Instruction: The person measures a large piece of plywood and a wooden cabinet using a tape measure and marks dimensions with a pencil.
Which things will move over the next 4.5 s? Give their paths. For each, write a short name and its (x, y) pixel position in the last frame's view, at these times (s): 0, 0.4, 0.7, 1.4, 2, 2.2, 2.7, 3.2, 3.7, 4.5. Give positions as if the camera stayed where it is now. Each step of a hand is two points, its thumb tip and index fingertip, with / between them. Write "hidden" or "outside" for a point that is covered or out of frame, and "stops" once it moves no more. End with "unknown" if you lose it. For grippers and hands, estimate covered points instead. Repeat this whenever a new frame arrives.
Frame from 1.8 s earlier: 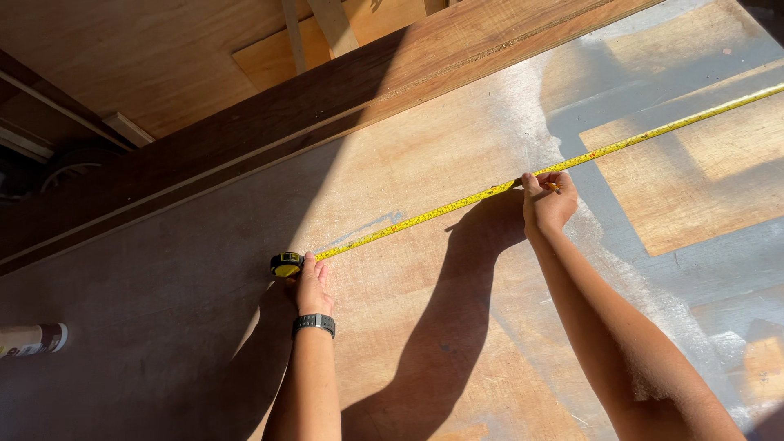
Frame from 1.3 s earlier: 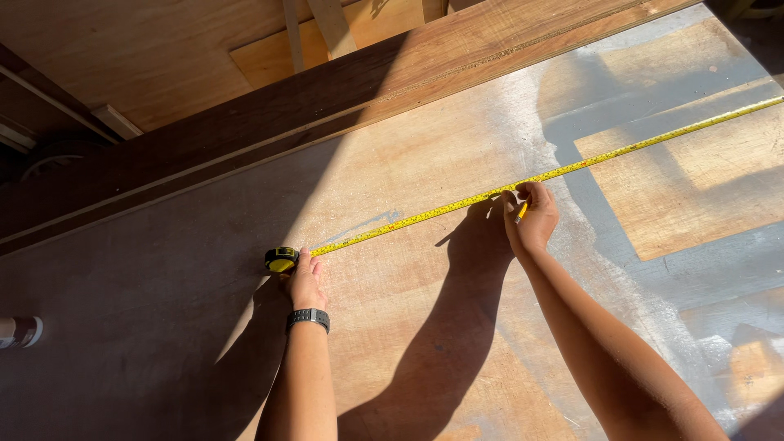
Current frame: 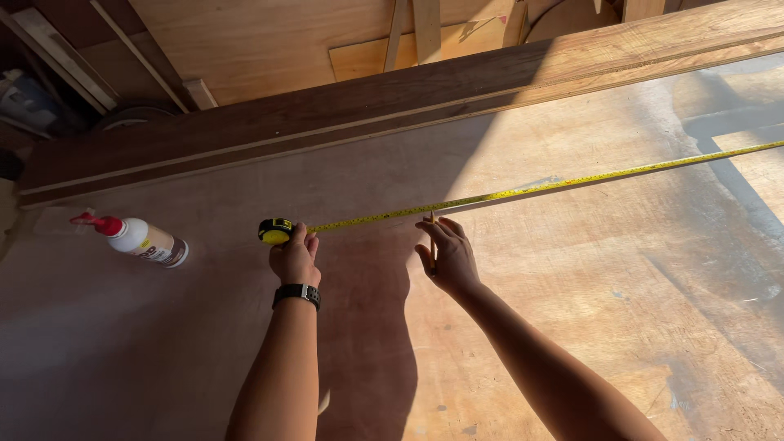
yellow and black tape measure: (276, 232) (196, 274) (201, 267) (217, 260) (222, 261) stops
yellow-orange pencil: (432, 241) (355, 280) (316, 293) (297, 271) (285, 270) (272, 272) (275, 273) (294, 263) (279, 277) (290, 262)
left hand: (304, 232)/(297, 242) (228, 267)/(202, 276) (227, 265)/(191, 264) (236, 263)/(206, 252) (237, 264)/(216, 255) stops
right hand: (421, 253)/(419, 232) (344, 287)/(338, 269) (308, 302)/(300, 283) (291, 283)/(287, 261) (275, 272)/(273, 258) (261, 268)/(261, 247) (265, 272)/(267, 254) (288, 258)/(287, 240) (269, 269)/(269, 253) (274, 261)/(273, 255)

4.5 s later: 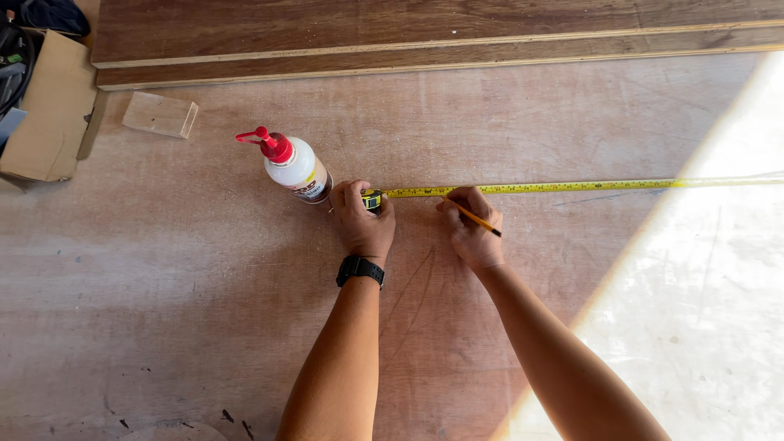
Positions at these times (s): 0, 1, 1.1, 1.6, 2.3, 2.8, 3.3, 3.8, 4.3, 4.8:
yellow and black tape measure: (371, 201) (373, 201) (372, 200) (373, 201) (373, 196) (371, 195) (372, 197) (372, 196) (391, 245) (470, 440)
yellow-orange pencil: (473, 217) (459, 213) (459, 211) (455, 204) (454, 191) (469, 203) (463, 201) (503, 217) (535, 271) outside
left hand: (383, 205)/(367, 192) (384, 204)/(367, 191) (384, 204)/(367, 191) (384, 204)/(367, 190) (385, 198)/(365, 188) (386, 197)/(366, 187) (386, 197)/(365, 186) (388, 197)/(367, 185) (408, 257)/(390, 249) outside
right hand: (449, 211)/(449, 203) (438, 210)/(435, 202) (439, 210)/(435, 201) (439, 207)/(434, 201) (436, 203)/(433, 199) (441, 207)/(438, 202) (439, 207)/(436, 201) (481, 213)/(471, 209) (532, 259)/(525, 246) (748, 407)/(727, 395)

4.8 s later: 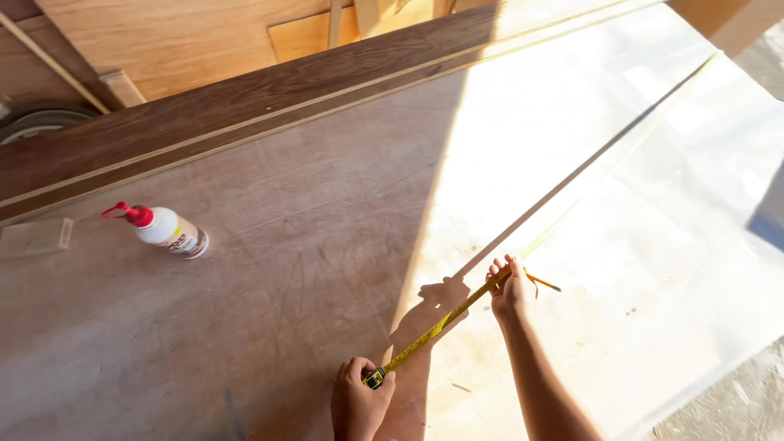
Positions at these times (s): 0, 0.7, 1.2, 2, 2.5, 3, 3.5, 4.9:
yellow and black tape measure: (374, 379) outside outside outside outside outside outside outside
yellow-orange pencil: (537, 281) (723, 359) (606, 428) outside outside outside outside outside
left hand: (390, 380)/(375, 378) outside outside outside outside outside outside outside
right hand: (515, 264)/(505, 263) (685, 336)/(677, 335) (573, 427)/(563, 427) outside outside outside outside outside

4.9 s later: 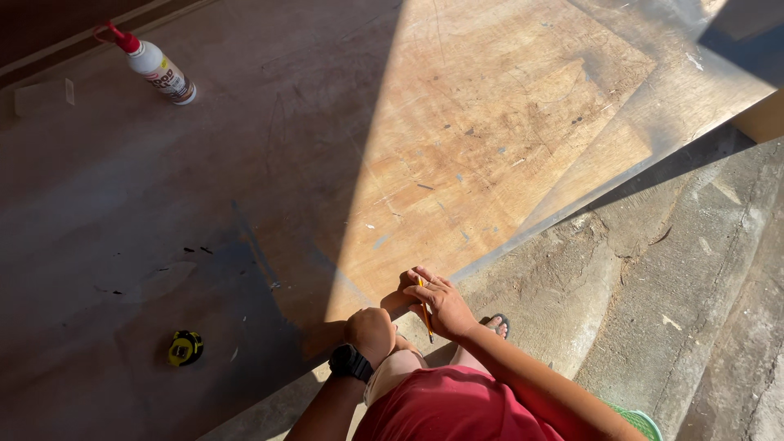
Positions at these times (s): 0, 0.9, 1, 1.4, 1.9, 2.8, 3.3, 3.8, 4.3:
yellow-orange pencil: (425, 309) (489, 302) (489, 297) (484, 299) (518, 332) (501, 348) (471, 319) (461, 317) (460, 314)
left hand: (398, 332)/(385, 333) (392, 320)/(393, 334) (397, 318)/(394, 334) (402, 325)/(383, 330) (442, 330)/(429, 316) (439, 320)/(435, 298) (413, 331)/(416, 287) (416, 341)/(419, 288) (422, 342)/(422, 288)
right hand: (409, 313)/(404, 300) (476, 298)/(465, 295) (476, 291)/(467, 291) (473, 284)/(463, 281) (506, 327)/(505, 324) (488, 345)/(488, 341) (460, 309)/(462, 298) (454, 321)/(449, 287) (453, 320)/(451, 288)

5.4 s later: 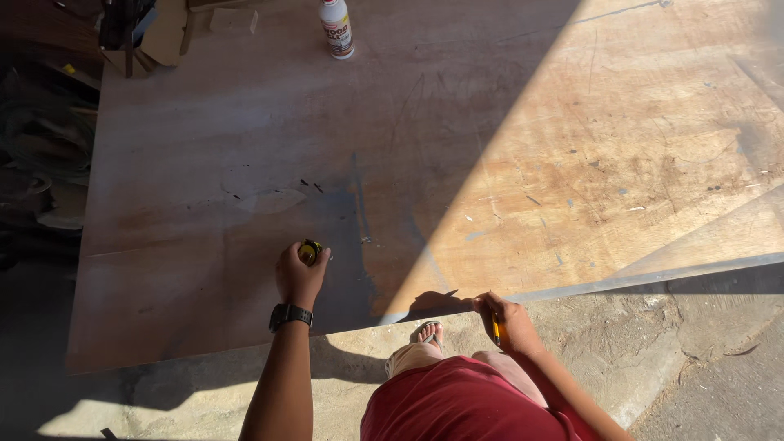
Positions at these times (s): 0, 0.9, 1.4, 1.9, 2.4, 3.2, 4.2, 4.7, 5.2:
yellow and black tape measure: (309, 252) (571, 317) (542, 284) (542, 280) (541, 280) (565, 292) (502, 300) (440, 319) (553, 305)
yellow-orange pencil: (495, 326) (580, 341) (531, 310) (524, 306) (524, 307) (566, 305) (547, 317) (486, 262) (482, 258)
left hand: (332, 255)/(305, 250) (554, 306)/(557, 320) (492, 314)/(492, 266) (468, 312)/(471, 269) (467, 314)/(471, 270) (470, 315)/(472, 270) (497, 287)/(498, 291) (431, 298)/(446, 312) (530, 296)/(529, 298)
right hand: (480, 309)/(476, 312) (566, 325)/(551, 311) (520, 295)/(536, 278) (517, 291)/(540, 273) (515, 290)/(540, 273) (552, 297)/(547, 293) (551, 306)/(543, 293) (495, 262)/(489, 240) (529, 310)/(526, 296)

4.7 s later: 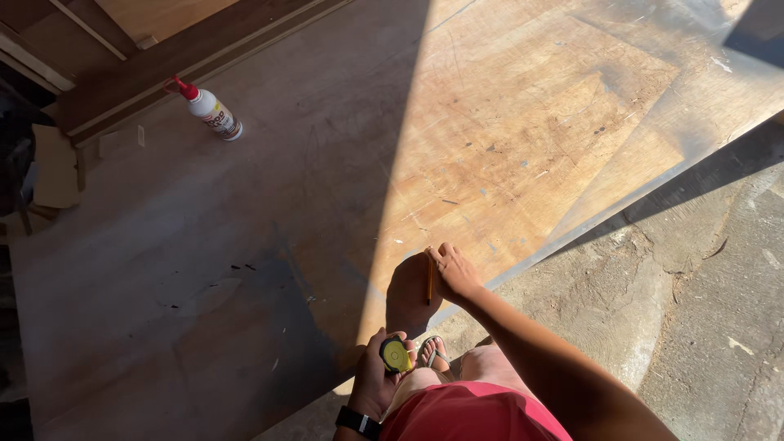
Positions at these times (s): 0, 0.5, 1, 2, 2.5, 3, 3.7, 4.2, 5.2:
yellow and black tape measure: (394, 355) (483, 303) (633, 346) outside outside outside outside outside outside
left hand: (386, 335)/(404, 342) (471, 297)/(471, 299) (553, 274)/(540, 268) outside outside outside outside outside outside
right hand: (436, 274)/(424, 255) (471, 312)/(469, 298) (596, 347)/(595, 338) outside outside outside outside outside outside

